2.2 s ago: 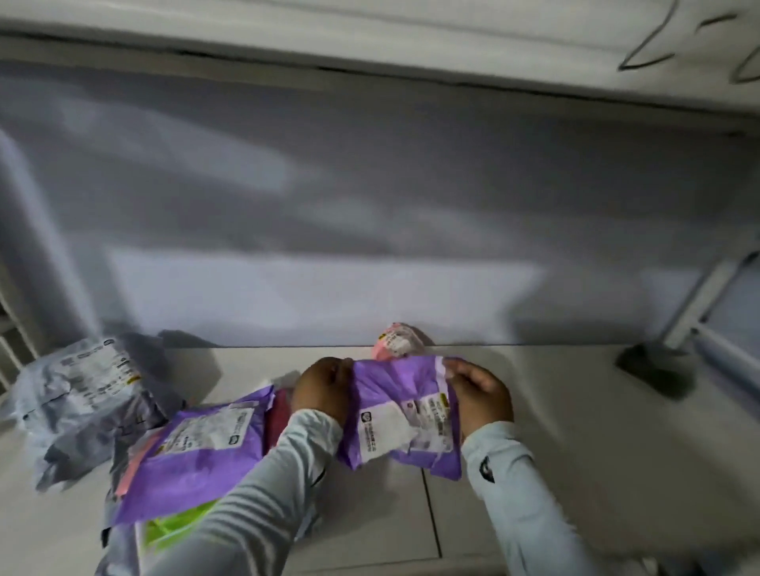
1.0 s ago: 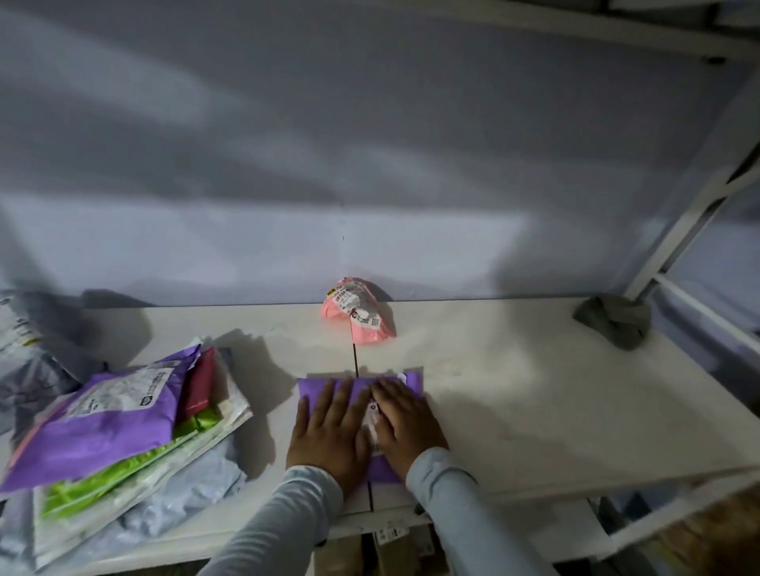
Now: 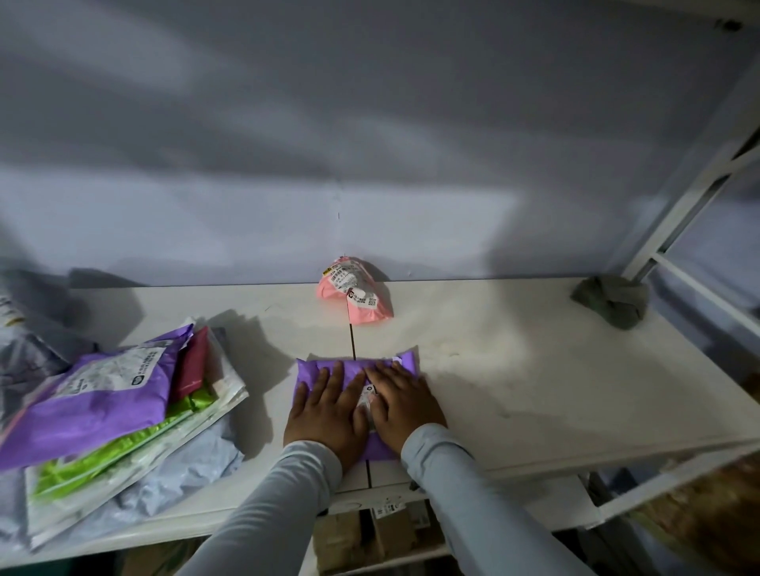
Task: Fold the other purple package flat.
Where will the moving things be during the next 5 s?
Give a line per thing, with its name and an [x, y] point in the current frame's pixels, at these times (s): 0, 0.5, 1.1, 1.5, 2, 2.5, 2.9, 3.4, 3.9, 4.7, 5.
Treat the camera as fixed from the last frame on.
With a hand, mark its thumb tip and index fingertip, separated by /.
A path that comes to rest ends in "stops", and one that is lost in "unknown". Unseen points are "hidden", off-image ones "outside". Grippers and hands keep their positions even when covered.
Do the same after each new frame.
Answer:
purple mailer package: [359, 404] [359, 405] [363, 410] [356, 432] [203, 363] [6, 404] outside [8, 410] [29, 413] [54, 409] [83, 400]
left hand: [361, 407]/[359, 364] [362, 404]/[358, 368] [364, 405]/[344, 367] [334, 386]/[329, 397] [151, 312]/[161, 317] outside [105, 368]/[114, 337] [65, 389]/[98, 348] [65, 389]/[96, 355] [58, 393]/[79, 363] [78, 385]/[88, 364]
right hand: [376, 395]/[368, 364] [376, 397]/[367, 366] [376, 385]/[370, 378] [390, 373]/[381, 371] [305, 333]/[298, 342] [172, 344]/[185, 351] [74, 355]/[70, 322] [85, 383]/[123, 346] [92, 381]/[135, 343] [143, 351]/[191, 327] [201, 339]/[208, 325]

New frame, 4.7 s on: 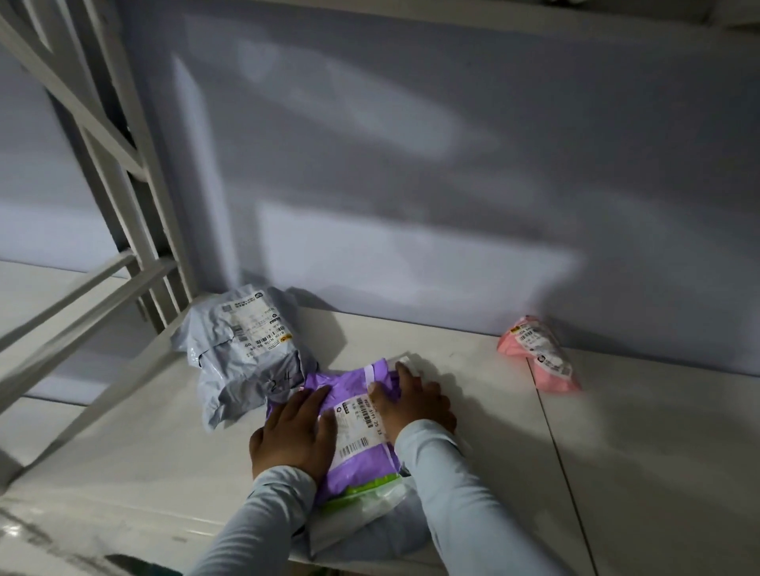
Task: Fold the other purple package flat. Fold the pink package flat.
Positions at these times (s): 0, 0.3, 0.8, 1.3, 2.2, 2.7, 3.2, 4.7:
purple mailer package: [342, 432] [352, 426] [333, 423] [313, 439] [322, 441] stops
pink mailer package: [538, 353] [538, 353] [538, 353] [540, 367] [588, 462] [582, 479] [566, 488] [577, 499]
left hand: [327, 413]/[322, 382] [329, 405]/[327, 384] [385, 362]/[379, 362] [419, 383]/[400, 376] [536, 412]/[531, 439] [529, 436]/[525, 476] [536, 486]/[526, 469] [557, 526]/[539, 479]
right hand: [375, 384]/[403, 366] [415, 381]/[414, 366] [531, 389]/[529, 367] [541, 407]/[553, 403] [687, 459]/[667, 476] [659, 477]/[661, 509] [600, 520]/[583, 488] [594, 460]/[605, 471]

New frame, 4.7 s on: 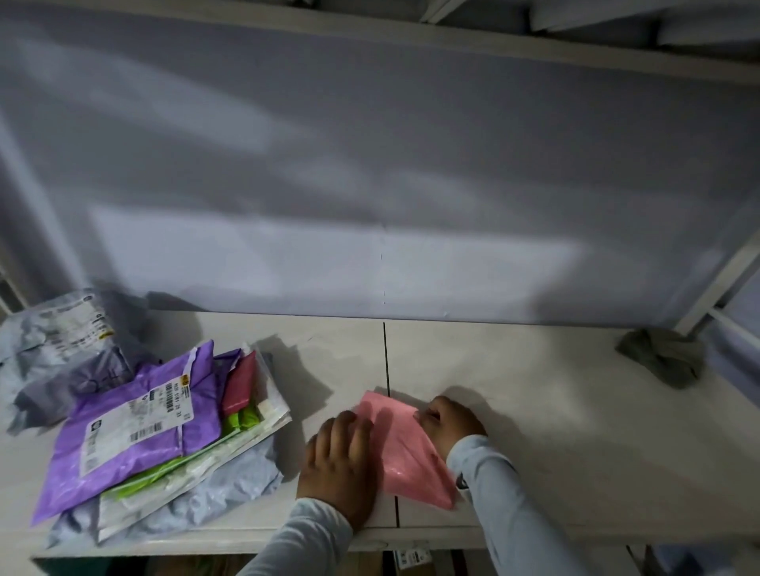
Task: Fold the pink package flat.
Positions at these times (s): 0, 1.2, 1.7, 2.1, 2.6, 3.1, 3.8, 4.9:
pink mailer package: [401, 449] [401, 449] [378, 399] [141, 381] [137, 418] [115, 414] [186, 370] [216, 348]
left hand: [371, 474]/[361, 434] [378, 442]/[372, 400] [370, 393]/[360, 388] [104, 396]/[123, 384] [161, 408]/[173, 373] [168, 421]/[162, 372] [224, 394]/[233, 363] [240, 381]/[244, 359]
right hand: [413, 410]/[428, 420] [422, 444]/[435, 401] [417, 387]/[413, 384] [213, 400]/[192, 396] [170, 393]/[187, 401] [167, 430]/[178, 394] [218, 396]/[234, 365] [243, 370]/[258, 343]

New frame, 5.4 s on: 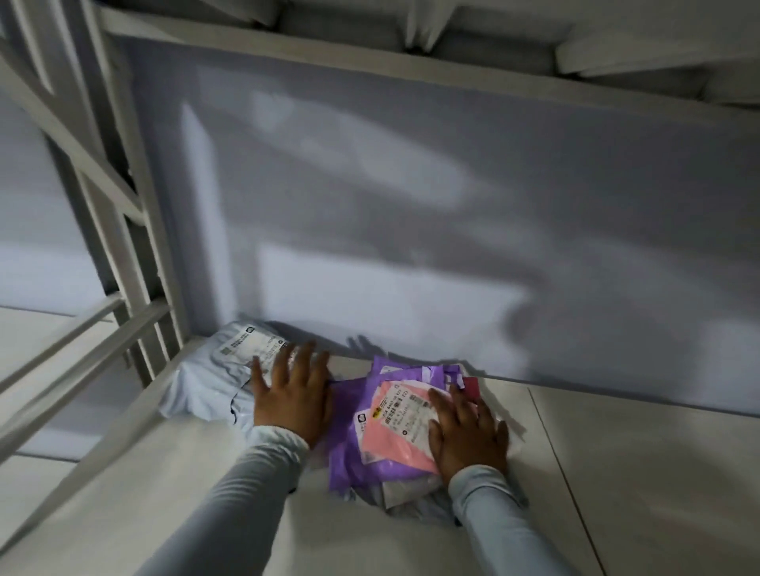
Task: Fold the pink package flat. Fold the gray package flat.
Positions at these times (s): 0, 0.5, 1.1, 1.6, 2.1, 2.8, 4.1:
gray mailer package: [235, 378] [270, 388] [286, 434] [513, 517] [580, 572] [571, 572] outside
left hand: [327, 399]/[317, 371] [215, 365]/[206, 372] [239, 404]/[257, 404] [477, 443]/[454, 431] [552, 507]/[504, 461] [583, 518]/[538, 481] [562, 495]/[533, 501]
right hand: [430, 424]/[430, 391] [296, 424]/[319, 382] [339, 412]/[356, 397] [583, 502]/[576, 484] [646, 549]/[652, 507] [576, 520]/[571, 513] outside/[566, 564]

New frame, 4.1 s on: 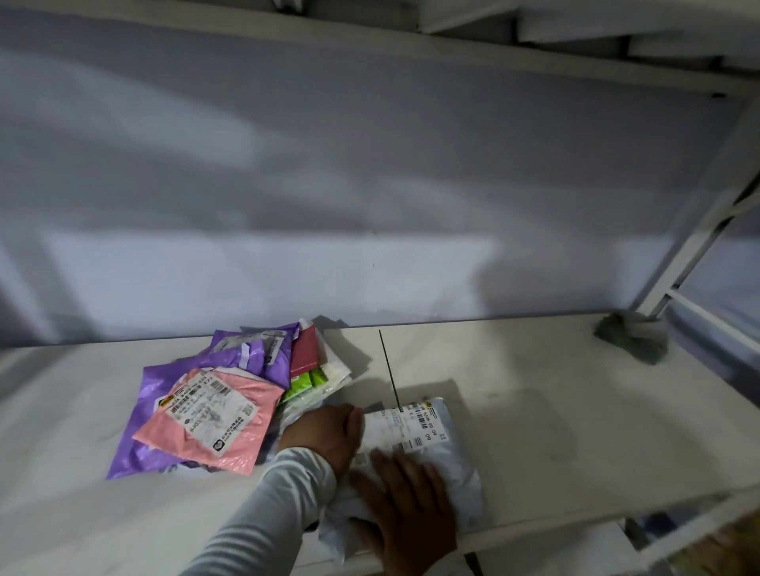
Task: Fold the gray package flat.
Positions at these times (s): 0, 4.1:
gray mailer package: [404, 469] [431, 434]
right hand: [353, 511]/[356, 465] [398, 363]/[415, 390]

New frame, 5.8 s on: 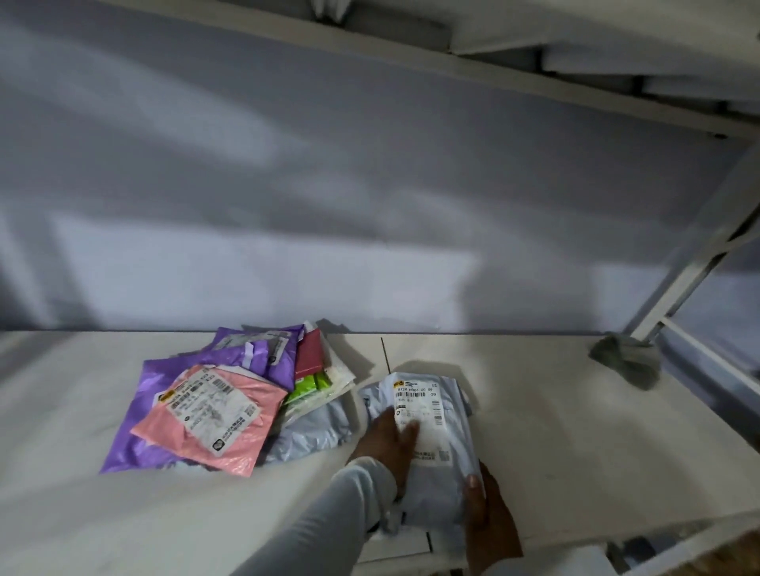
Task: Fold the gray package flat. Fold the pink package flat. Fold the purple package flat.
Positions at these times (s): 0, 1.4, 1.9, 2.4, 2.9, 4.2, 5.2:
purple mailer package: [184, 406] [184, 406] [184, 406] [176, 407] [191, 438] [191, 520] [210, 522]
pink mailer package: [213, 414] [187, 540] [199, 525] [203, 532] [173, 540] hidden hidden
gray mailer package: [425, 449] [391, 406] stops
left hand: [422, 419]/[412, 409] [113, 534]/[101, 517] [181, 549]/[199, 514] [186, 514]/[207, 460] [96, 517]/[116, 506] unknown
right hand: [464, 460]/[464, 451] [248, 533]/[250, 505] [196, 520]/[207, 484] [242, 421]/[256, 433] [269, 467]/[261, 460] [170, 527]/[179, 477] [105, 544]/[113, 490]

